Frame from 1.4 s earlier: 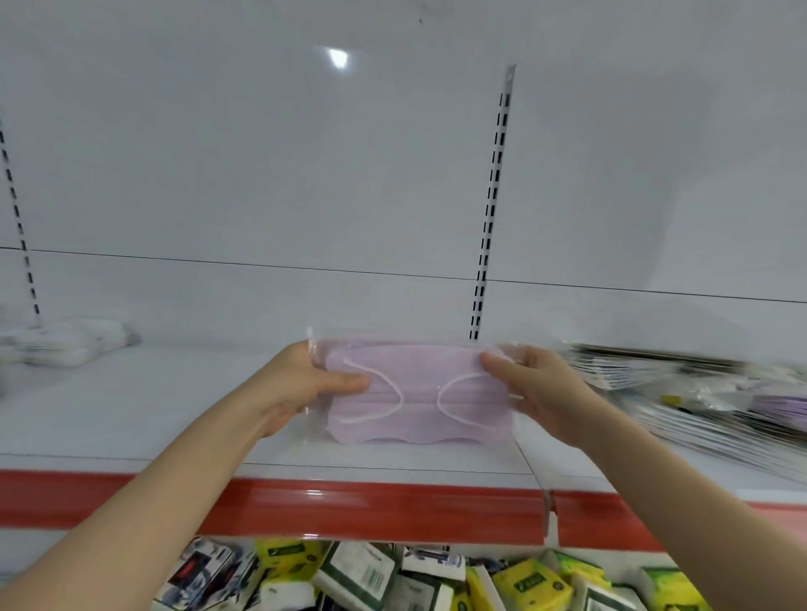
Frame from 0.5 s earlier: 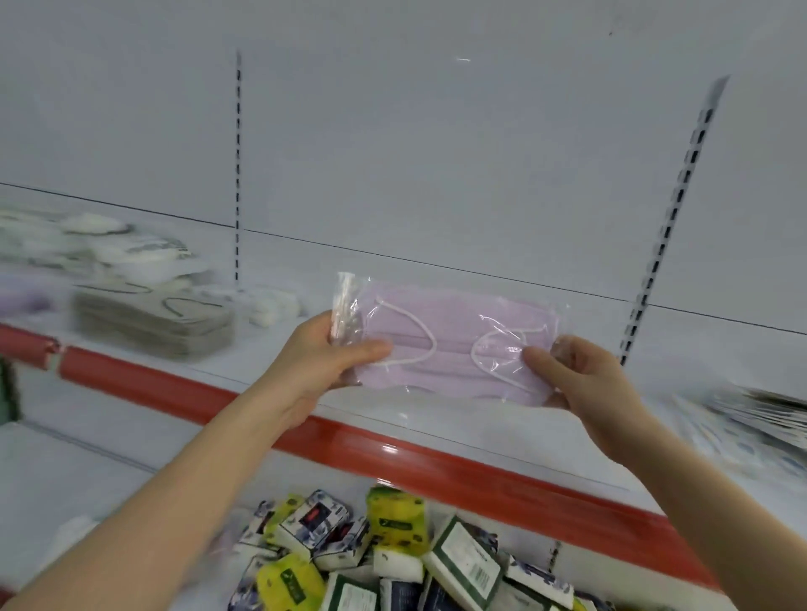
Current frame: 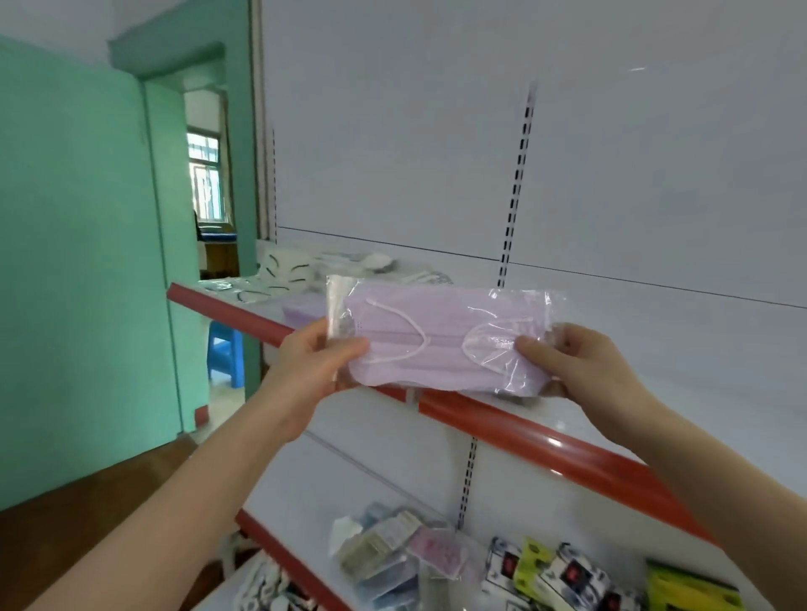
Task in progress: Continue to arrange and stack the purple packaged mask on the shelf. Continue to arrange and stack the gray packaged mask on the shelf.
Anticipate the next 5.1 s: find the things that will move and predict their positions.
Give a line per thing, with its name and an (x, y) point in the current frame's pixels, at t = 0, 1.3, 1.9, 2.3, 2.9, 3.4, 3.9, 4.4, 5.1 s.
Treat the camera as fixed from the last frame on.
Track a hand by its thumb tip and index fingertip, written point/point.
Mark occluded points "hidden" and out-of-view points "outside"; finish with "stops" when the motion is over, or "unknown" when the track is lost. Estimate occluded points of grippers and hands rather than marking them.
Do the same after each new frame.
bunch of purple packaged masks: (444, 338) (342, 309) (341, 307) (333, 307) stops
left hand: (368, 340)/(372, 325) (309, 295)/(319, 276) (307, 275)/(318, 281) (305, 265)/(317, 280) (501, 351)/(512, 374) unknown
right hand: (516, 342)/(536, 357) (373, 305)/(372, 290) (371, 288)/(378, 296) (368, 277)/(373, 285) (578, 328)/(579, 339) unknown

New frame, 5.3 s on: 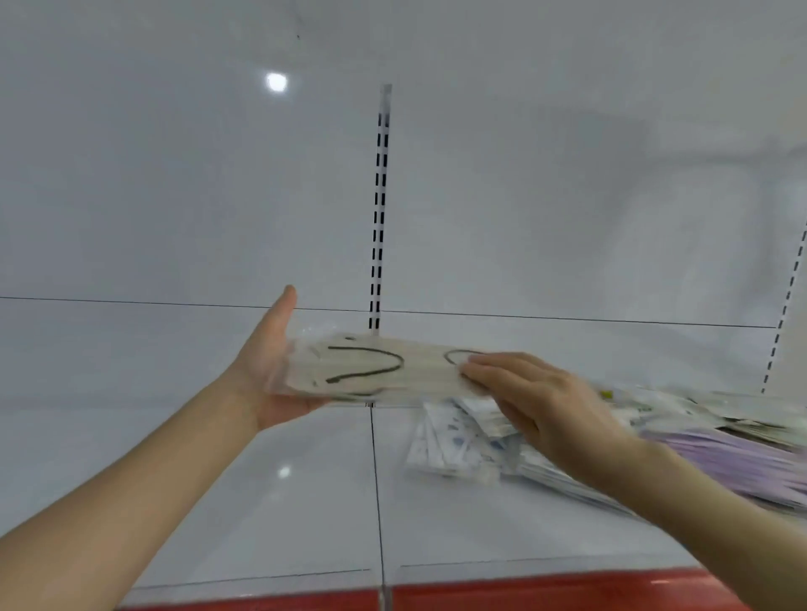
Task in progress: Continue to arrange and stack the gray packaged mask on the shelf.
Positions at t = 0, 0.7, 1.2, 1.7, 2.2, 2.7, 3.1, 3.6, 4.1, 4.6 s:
bunch of gray packaged masks: (391, 368) (264, 454) (246, 454) (201, 434) outside outside outside outside outside outside
left hand: (311, 290)/(373, 346) (203, 457)/(186, 377) (174, 444)/(157, 398) (109, 430)/(107, 405) outside outside outside outside outside outside
right hand: (487, 383)/(464, 371) (355, 422)/(354, 406) (345, 420)/(342, 412) (326, 411)/(316, 407) outside outside outside outside outside outside

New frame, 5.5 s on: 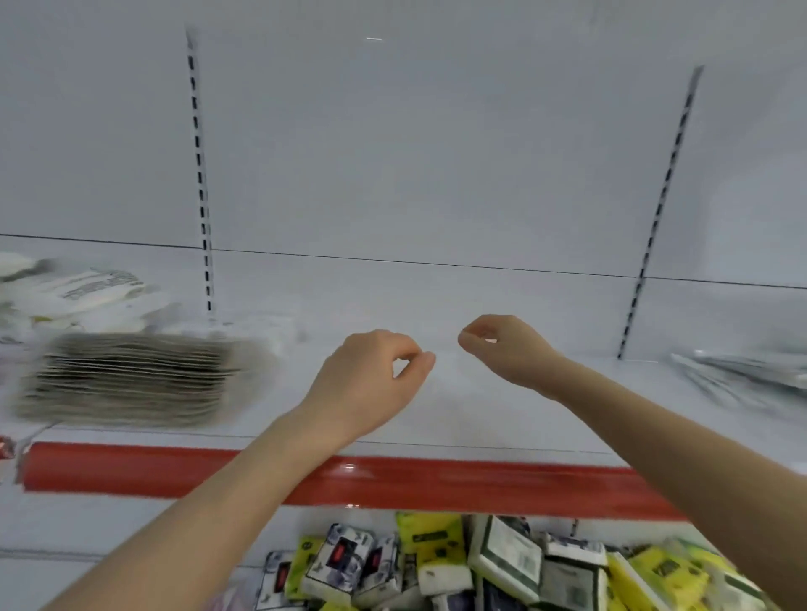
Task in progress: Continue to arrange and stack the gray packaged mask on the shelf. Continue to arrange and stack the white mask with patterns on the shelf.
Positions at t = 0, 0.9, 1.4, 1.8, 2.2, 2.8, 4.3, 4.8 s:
bunch of white patterned masks: (757, 367) (757, 367) (745, 346) (702, 336) (612, 332) (628, 378) (632, 378) (620, 378)
bunch of white patterned masks: (725, 388) (725, 388) (725, 388) (725, 388) (716, 381) (702, 362) (642, 378) (629, 377)
left hand: (431, 348)/(425, 366) outside (781, 322)/(752, 349) (744, 337)/(751, 332) (648, 337)/(653, 330) (668, 348)/(670, 357) (668, 377)/(587, 303) (643, 368)/(590, 329)
right hand: (460, 332)/(456, 339) outside outside (786, 360)/(761, 334) (753, 397)/(774, 399) (753, 347)/(784, 365) (738, 354)/(696, 332) (719, 314)/(697, 333)

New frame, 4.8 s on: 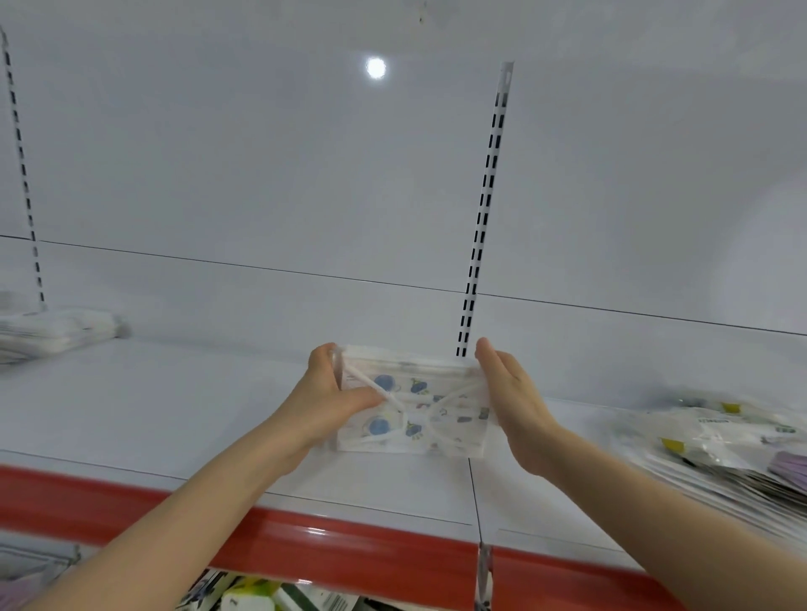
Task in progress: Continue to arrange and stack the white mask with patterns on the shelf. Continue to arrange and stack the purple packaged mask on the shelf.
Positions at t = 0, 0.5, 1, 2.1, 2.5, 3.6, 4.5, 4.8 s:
bunch of white patterned masks: (411, 403) (375, 399) (119, 259) (34, 294) (39, 293) hidden hidden hidden
bunch of white patterned masks: (411, 403) (376, 399) (109, 259) (33, 292) (38, 291) hidden hidden hidden
bunch of purple packaged masks: (789, 467) (789, 467) (789, 467) (789, 467) (789, 467) (789, 467) outside outside
left hand: (379, 392)/(351, 343) (322, 381)/(320, 377) (57, 231)/(46, 226) (18, 280)/(6, 294) (19, 272)/(5, 288) (511, 539)/(508, 529) (741, 416)/(713, 420) (784, 418)/(747, 426)
right hand: (482, 337)/(466, 357) (423, 387)/(458, 401) (178, 255)/(196, 261) (92, 288)/(97, 304) (116, 277)/(118, 305) (690, 545)/(728, 589) outside outside

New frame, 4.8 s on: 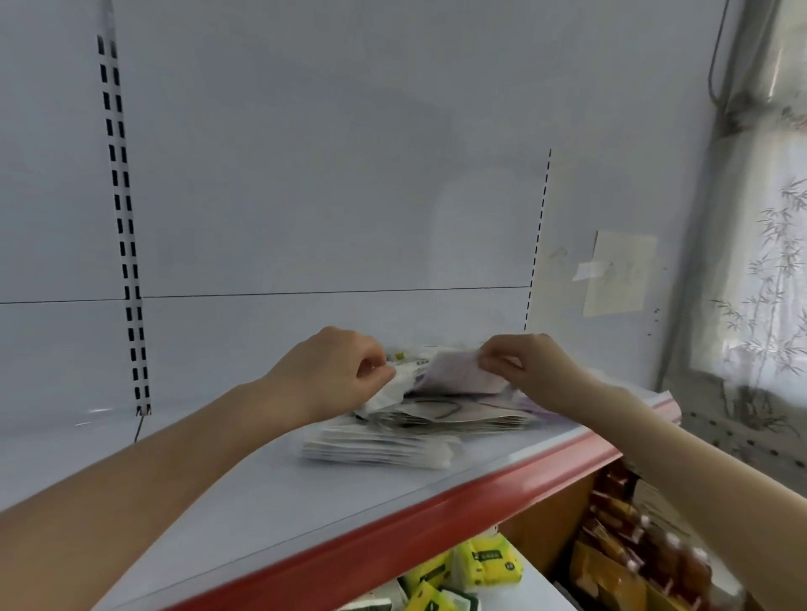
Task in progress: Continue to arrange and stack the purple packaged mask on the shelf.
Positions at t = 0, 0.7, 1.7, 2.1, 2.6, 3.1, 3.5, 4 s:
bunch of purple packaged masks: (460, 374) (450, 414) (1, 501) outside (2, 501) outside hidden hidden
left hand: (394, 364)/(380, 377) (377, 408)/(367, 386) outside outside outside unknown
right hand: (478, 359)/(476, 366) (363, 453)/(370, 456) (153, 425)/(174, 407) (175, 375)/(208, 429) (170, 424)/(188, 420) outside unknown

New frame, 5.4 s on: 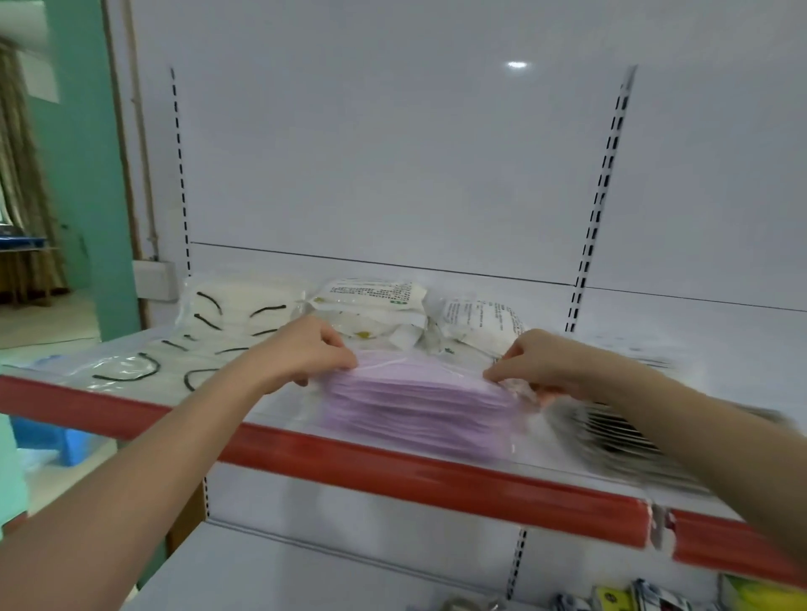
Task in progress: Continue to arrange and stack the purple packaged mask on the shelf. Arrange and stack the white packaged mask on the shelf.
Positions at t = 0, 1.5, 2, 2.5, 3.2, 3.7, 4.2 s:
bunch of purple packaged masks: (422, 378) (614, 431) hidden hidden hidden hidden hidden
left hand: (356, 359)/(350, 362) outside unknown
right hand: (487, 379)/(502, 385) outside unknown

